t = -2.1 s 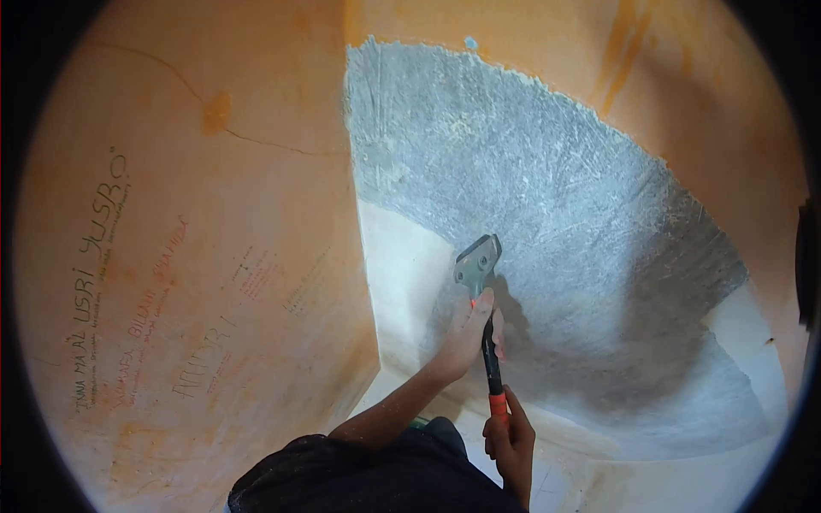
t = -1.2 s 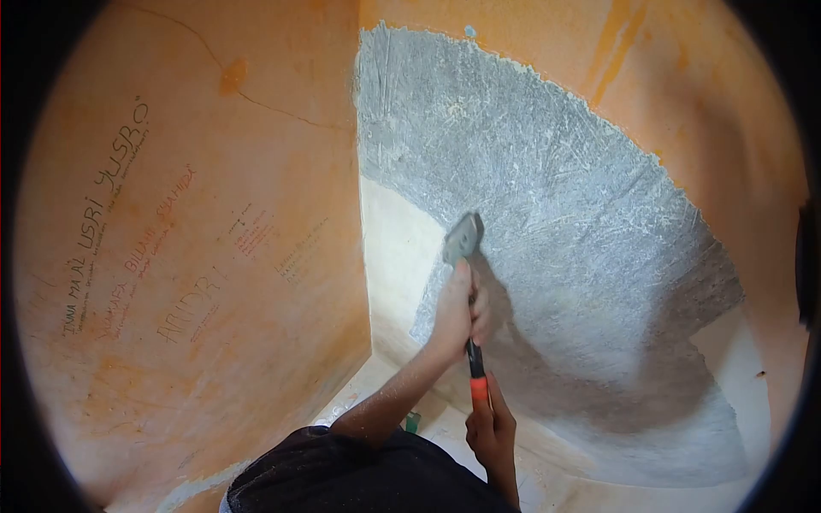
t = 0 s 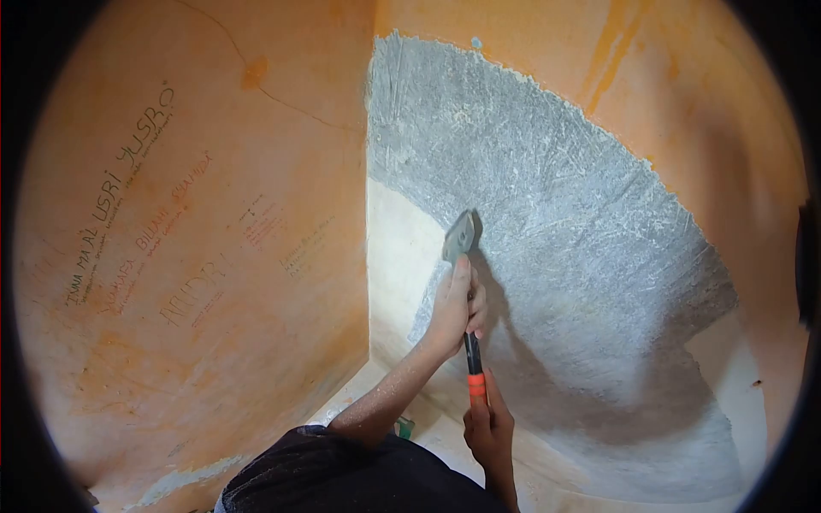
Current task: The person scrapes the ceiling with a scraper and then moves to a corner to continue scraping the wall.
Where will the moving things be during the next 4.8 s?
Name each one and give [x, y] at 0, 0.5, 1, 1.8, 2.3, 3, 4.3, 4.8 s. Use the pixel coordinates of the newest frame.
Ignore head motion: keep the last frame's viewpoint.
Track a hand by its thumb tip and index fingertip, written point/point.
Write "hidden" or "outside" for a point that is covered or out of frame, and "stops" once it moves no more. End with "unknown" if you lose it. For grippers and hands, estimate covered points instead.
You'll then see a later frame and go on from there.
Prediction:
paint scraper with black and orange handle: [468, 308] [467, 308] [465, 305] [462, 305] [463, 305] [453, 291] [438, 272] [421, 260]
left hand: [460, 257]/[471, 289] [460, 256]/[472, 286] [458, 255]/[471, 281] [457, 252]/[469, 283] [454, 250]/[467, 281] [444, 238]/[459, 268] [424, 220]/[445, 246] [404, 205]/[426, 230]
right hand: [477, 400]/[485, 371] [475, 403]/[482, 371] [474, 393]/[477, 366] [468, 397]/[475, 370] [468, 400]/[476, 373] [464, 388]/[472, 358] [449, 372]/[458, 340] [434, 363]/[442, 331]

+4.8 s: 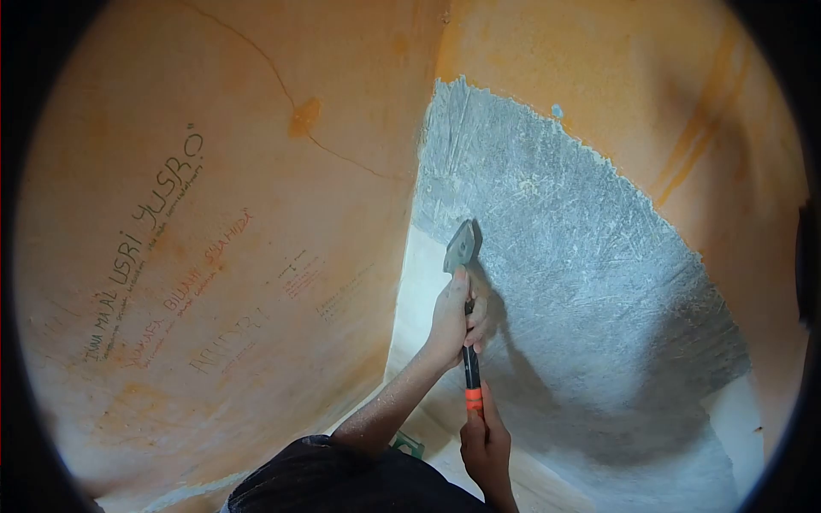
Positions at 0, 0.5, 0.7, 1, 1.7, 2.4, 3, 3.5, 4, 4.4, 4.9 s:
paint scraper with black and orange handle: [468, 321] [451, 309] [439, 298] [435, 296] [506, 376] [504, 363] [505, 365] [502, 364] [498, 360] [492, 352] [493, 354]
left hand: [456, 267]/[475, 292] [438, 257]/[454, 283] [426, 246]/[443, 270] [425, 246]/[440, 270] [510, 330]/[514, 353] [505, 316]/[513, 343] [509, 321]/[516, 347] [506, 320]/[512, 344] [503, 316]/[509, 343] [495, 307]/[504, 333] [495, 307]/[505, 332]
right hand: [473, 418]/[482, 386] [456, 406]/[464, 375] [449, 397]/[459, 364] [442, 394]/[454, 364] [491, 450]/[504, 427] [492, 447]/[507, 421] [486, 455]/[502, 431] [485, 454]/[501, 428] [480, 450]/[495, 424] stops

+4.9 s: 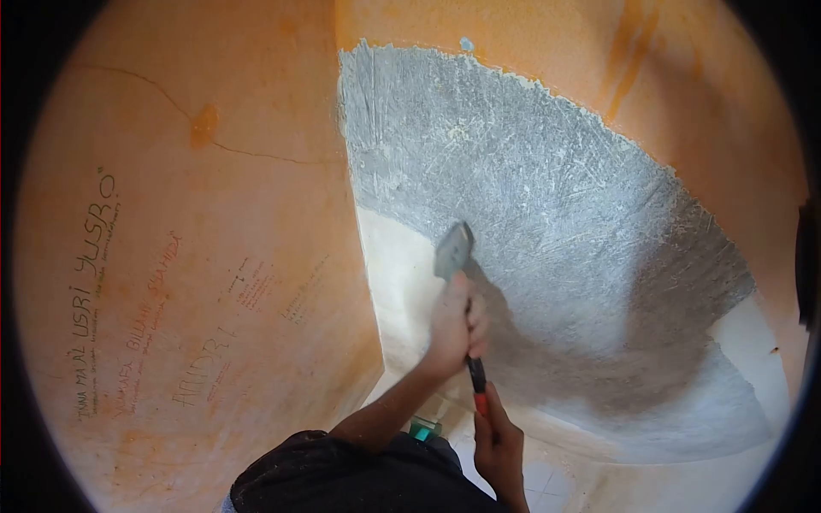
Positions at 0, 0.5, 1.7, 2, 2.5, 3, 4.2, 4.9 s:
paint scraper with black and orange handle: [468, 322] [468, 319] [431, 293] [425, 290] [416, 291] [401, 285] [481, 333] [486, 336]
left hand: [458, 272]/[475, 296] [453, 268]/[473, 294] [411, 245]/[434, 266] [410, 246]/[434, 264] [398, 241]/[420, 260] [381, 231]/[403, 254] [469, 288]/[487, 313] [476, 291]/[493, 315]
right hand: [477, 423]/[486, 393] [476, 417]/[484, 388] [452, 398]/[459, 365] [451, 398]/[457, 364] [434, 400]/[445, 359] [420, 387]/[429, 345] [490, 430]/[501, 400] [485, 437]/[499, 409]

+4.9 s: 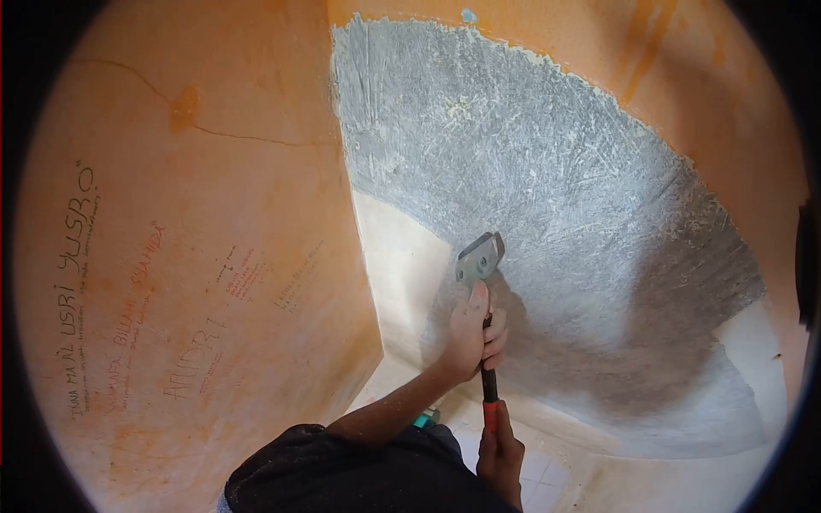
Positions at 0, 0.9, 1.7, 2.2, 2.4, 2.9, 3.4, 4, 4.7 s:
paint scraper with black and orange handle: [486, 328] [467, 318] [468, 317] [462, 312] [471, 322] [469, 318] [464, 309] [456, 306] [448, 299]
left hand: [477, 281]/[494, 307] [455, 270]/[479, 293] [455, 271]/[477, 293] [452, 265]/[472, 290] [458, 272]/[475, 301] [445, 259]/[468, 285] [444, 259]/[465, 288] [437, 252]/[458, 281] [425, 247]/[452, 276]
right hand: [483, 432]/[497, 403] [478, 424]/[488, 393] [473, 417]/[484, 388] [467, 416]/[480, 386] [474, 423]/[487, 392] [476, 420]/[491, 389] [475, 420]/[486, 390] [467, 419]/[480, 386] [466, 412]/[478, 379]

